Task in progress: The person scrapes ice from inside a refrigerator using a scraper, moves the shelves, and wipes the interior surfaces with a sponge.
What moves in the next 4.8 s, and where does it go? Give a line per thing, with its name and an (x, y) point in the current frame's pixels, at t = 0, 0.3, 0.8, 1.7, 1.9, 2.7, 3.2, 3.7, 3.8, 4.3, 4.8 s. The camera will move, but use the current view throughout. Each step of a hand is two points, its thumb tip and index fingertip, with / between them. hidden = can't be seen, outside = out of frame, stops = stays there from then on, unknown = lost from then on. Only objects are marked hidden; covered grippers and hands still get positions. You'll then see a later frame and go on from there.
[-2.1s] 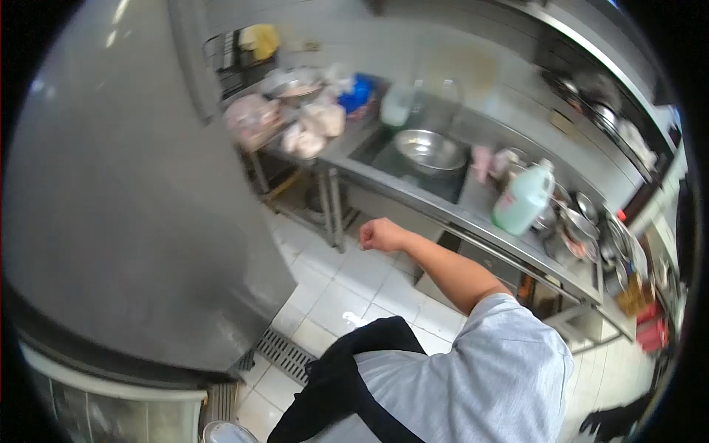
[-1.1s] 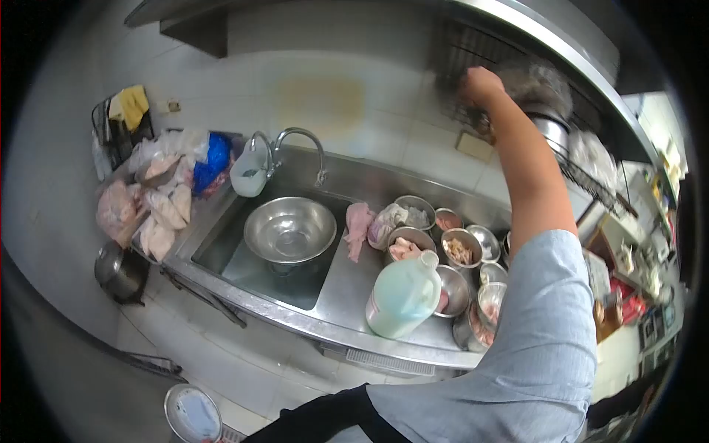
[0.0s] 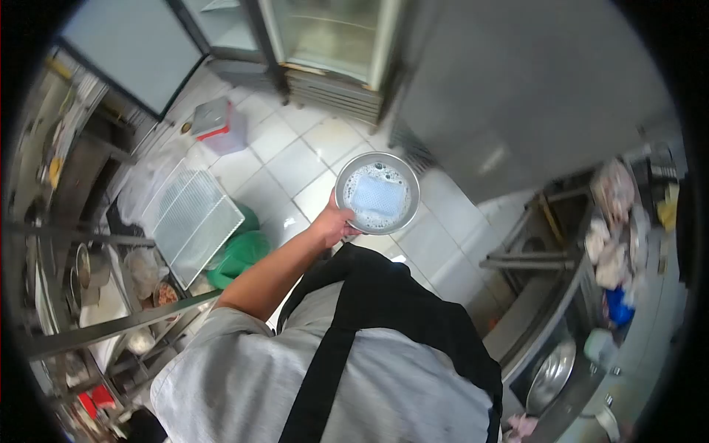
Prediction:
steel bowl with soapy blue sponge: (306, 168) (253, 154) (165, 133) (131, 67) (139, 42) outside outside stops
metal scraper blade: (527, 356) (494, 285) (323, 31) outside outside outside hidden hidden hidden hidden hidden

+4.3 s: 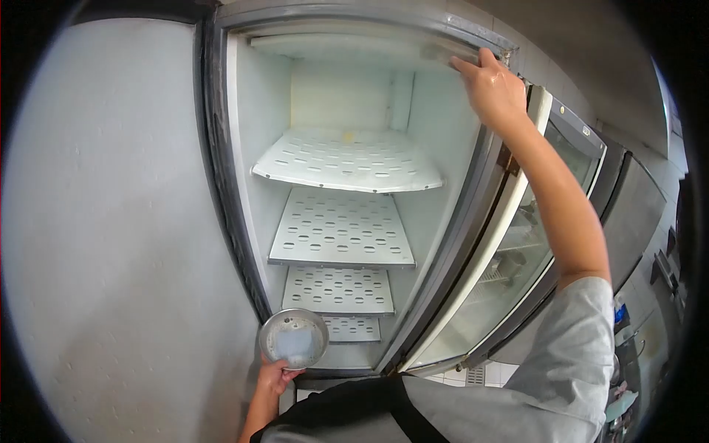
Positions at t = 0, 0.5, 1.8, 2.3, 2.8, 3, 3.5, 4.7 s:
metal scraper blade: (445, 56) (465, 72) (444, 42) (462, 53) (467, 52) (472, 54) (400, 37) (362, 67)
right hand: (460, 72)/(459, 60) (478, 94)/(473, 83) (467, 53)/(459, 49) (482, 70)/(476, 64) (490, 65)/(485, 57) (494, 66)/(488, 58) (423, 58)/(419, 48) (383, 68)/(379, 63)

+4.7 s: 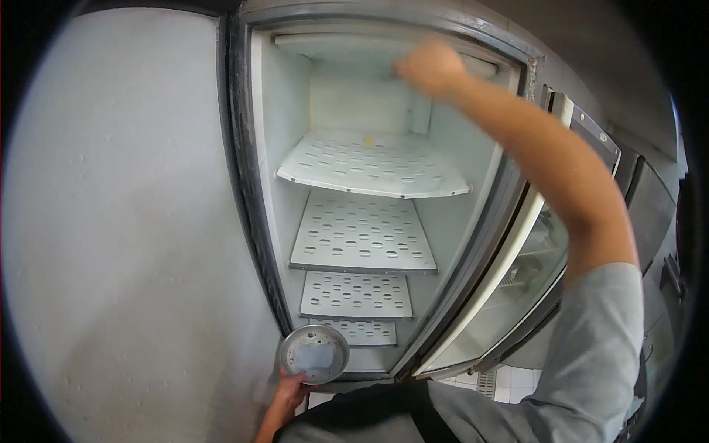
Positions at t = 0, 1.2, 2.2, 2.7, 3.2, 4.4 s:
metal scraper blade: (395, 70) (364, 138) (421, 40) (426, 34) (409, 39) (449, 50)
right hand: (417, 72)/(413, 67) (386, 155)/(378, 146) (448, 49)/(448, 44) (451, 43)/(450, 41) (437, 45)/(440, 44) (477, 66)/(478, 67)

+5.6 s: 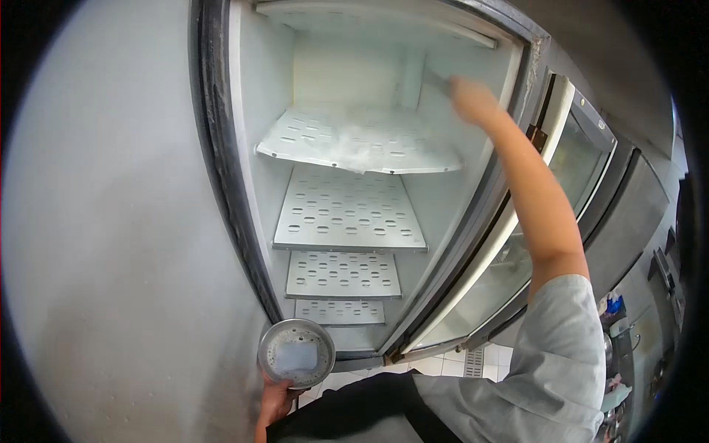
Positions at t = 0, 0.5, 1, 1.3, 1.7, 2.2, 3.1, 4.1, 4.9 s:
steel bowl with soapy blue sponge: (296, 354) (298, 347) (299, 340) (299, 339) (298, 340) (299, 325) (302, 316) (289, 346) (292, 326)
metal scraper blade: (440, 83) (460, 44) (442, 75) (486, 79) (459, 57) (440, 51) (407, 55) (307, 138) (372, 102)
left hand: (293, 384)/(275, 361) (294, 377)/(279, 357) (295, 371)/(279, 351) (292, 370)/(276, 350) (291, 369)/(275, 347) (295, 355)/(279, 335) (299, 345)/(283, 331) (283, 376)/(264, 353) (290, 359)/(262, 336)
right hand: (456, 93)/(449, 82) (468, 64)/(466, 62) (436, 89)/(434, 89) (486, 77)/(485, 80) (458, 59)/(455, 56) (417, 75)/(423, 68) (404, 67)/(405, 69) (318, 138)/(309, 134) (371, 101)/(373, 108)

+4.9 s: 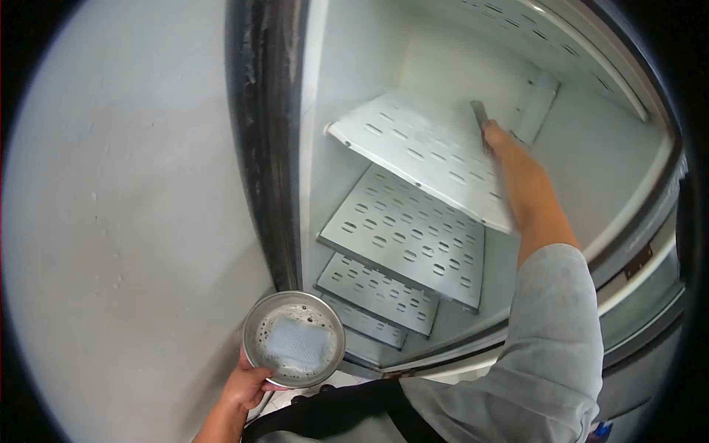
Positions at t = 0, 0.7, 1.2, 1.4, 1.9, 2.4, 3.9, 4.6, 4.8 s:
metal scraper blade: (482, 121) (385, 118) (515, 135) (520, 162) (421, 139) (488, 232) (541, 128) (560, 206) (592, 221)
right hand: (482, 119)/(481, 128) (391, 120)/(386, 125) (520, 133)/(519, 134) (518, 158)/(522, 156) (446, 154)/(431, 135) (518, 233)/(499, 224) (554, 125)/(558, 121) (587, 215)/(580, 205) (608, 224)/(606, 221)

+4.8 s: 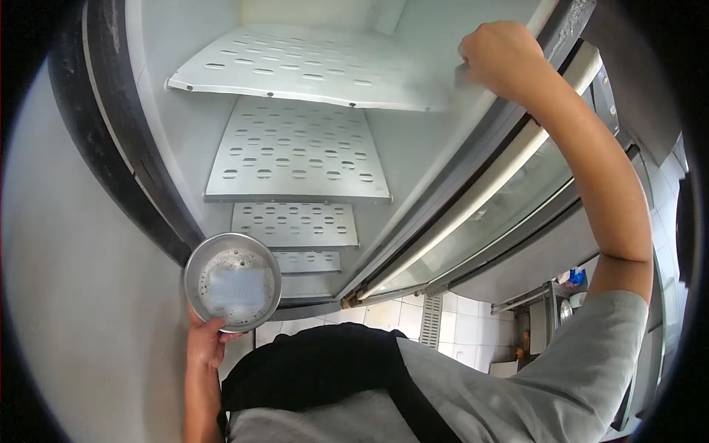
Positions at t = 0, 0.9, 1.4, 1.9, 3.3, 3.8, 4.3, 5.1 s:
steel bowl with soapy blue sponge: (233, 282) (254, 293) (255, 291) (250, 290) (237, 286) stops
metal scraper blade: (463, 72) (464, 94) (474, 114) (450, 103) (449, 62) (428, 55) (421, 57) (408, 52)
left hand: (223, 320)/(207, 291) (240, 327)/(227, 293) (240, 326)/(225, 291) (238, 323)/(225, 291) (228, 319)/(212, 290) (226, 320)/(210, 291) (225, 317)/(210, 288) (223, 316)/(204, 285)
right hand: (483, 71)/(481, 69) (476, 87)/(490, 91) (499, 138)/(486, 111) (484, 118)/(481, 116) (458, 56)/(465, 54) (438, 57)/(440, 55) (432, 57)/(437, 53) (413, 48)/(420, 39)

